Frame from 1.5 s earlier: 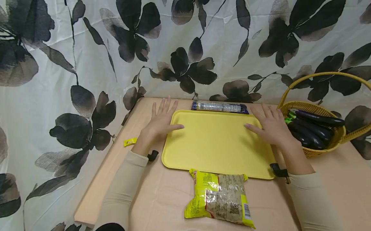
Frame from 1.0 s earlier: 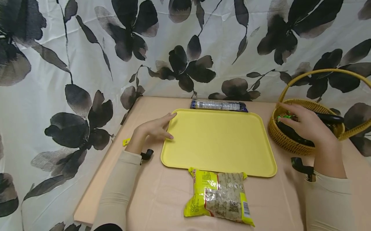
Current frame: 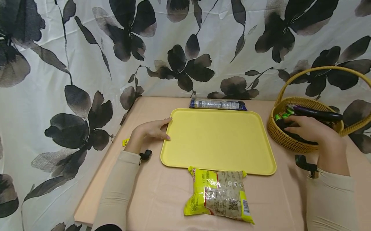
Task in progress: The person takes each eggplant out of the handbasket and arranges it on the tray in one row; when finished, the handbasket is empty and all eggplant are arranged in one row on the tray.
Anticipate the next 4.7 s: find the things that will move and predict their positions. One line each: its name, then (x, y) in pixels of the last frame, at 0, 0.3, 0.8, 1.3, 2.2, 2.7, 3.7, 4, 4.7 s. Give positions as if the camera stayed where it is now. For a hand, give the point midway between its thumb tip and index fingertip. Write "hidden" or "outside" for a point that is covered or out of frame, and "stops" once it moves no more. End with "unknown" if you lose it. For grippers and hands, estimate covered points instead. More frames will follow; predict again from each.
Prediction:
dark purple eggplant with green stem: (303, 127) (302, 127) (303, 127) (288, 115) (237, 111) (213, 117) (192, 133) (187, 133) (179, 130)
right hand: (286, 126) (288, 126) (290, 128) (283, 111) (233, 107) (207, 114) (184, 130) (180, 131) (174, 130)

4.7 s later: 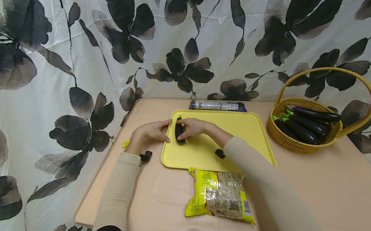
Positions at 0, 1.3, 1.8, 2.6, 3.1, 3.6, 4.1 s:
right hand: (175, 130) (181, 124) (202, 116) (258, 100) (285, 102) (291, 113) (292, 120)

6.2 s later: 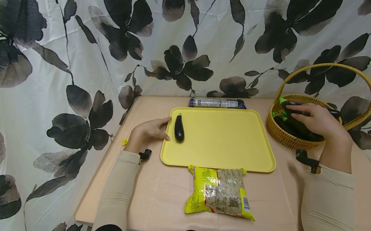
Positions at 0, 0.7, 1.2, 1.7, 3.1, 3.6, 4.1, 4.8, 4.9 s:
dark purple eggplant with green stem: (294, 114) (261, 113) (240, 115) (219, 118) (197, 128) (192, 128) (188, 130) stops
right hand: (290, 110) (258, 108) (235, 110) (213, 115) (190, 126) (186, 125) stops

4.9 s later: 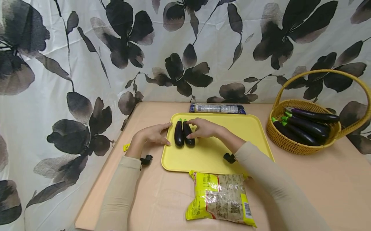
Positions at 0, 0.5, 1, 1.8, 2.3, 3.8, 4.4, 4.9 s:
dark purple eggplant with green stem: (308, 126) (308, 126) (308, 126) (308, 126) hidden (308, 126) (308, 126) (302, 118)
right hand: (185, 130) (196, 122) (223, 117) (254, 106) (276, 105) (295, 120) (298, 120) (296, 112)

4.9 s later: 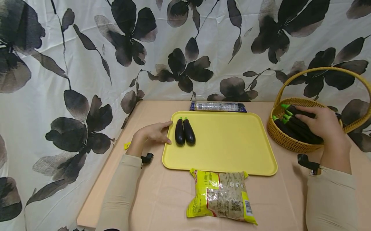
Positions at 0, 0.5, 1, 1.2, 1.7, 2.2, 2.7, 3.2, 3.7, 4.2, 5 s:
dark purple eggplant with green stem: (303, 116) (292, 113) (268, 115) (260, 117) (244, 120) (232, 118) (218, 122) (210, 128) (207, 129) (202, 129) (198, 131)
right hand: (297, 110) (286, 107) (262, 109) (254, 111) (238, 114) (225, 115) (211, 119) (203, 126) (199, 127) (196, 127) (193, 129)

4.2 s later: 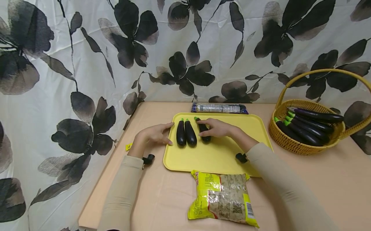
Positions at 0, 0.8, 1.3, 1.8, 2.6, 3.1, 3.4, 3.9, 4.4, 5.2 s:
right hand: (197, 128) (195, 130) (195, 130) (201, 123) (228, 116) (243, 111) (255, 106) (275, 104) (284, 110) (285, 122)

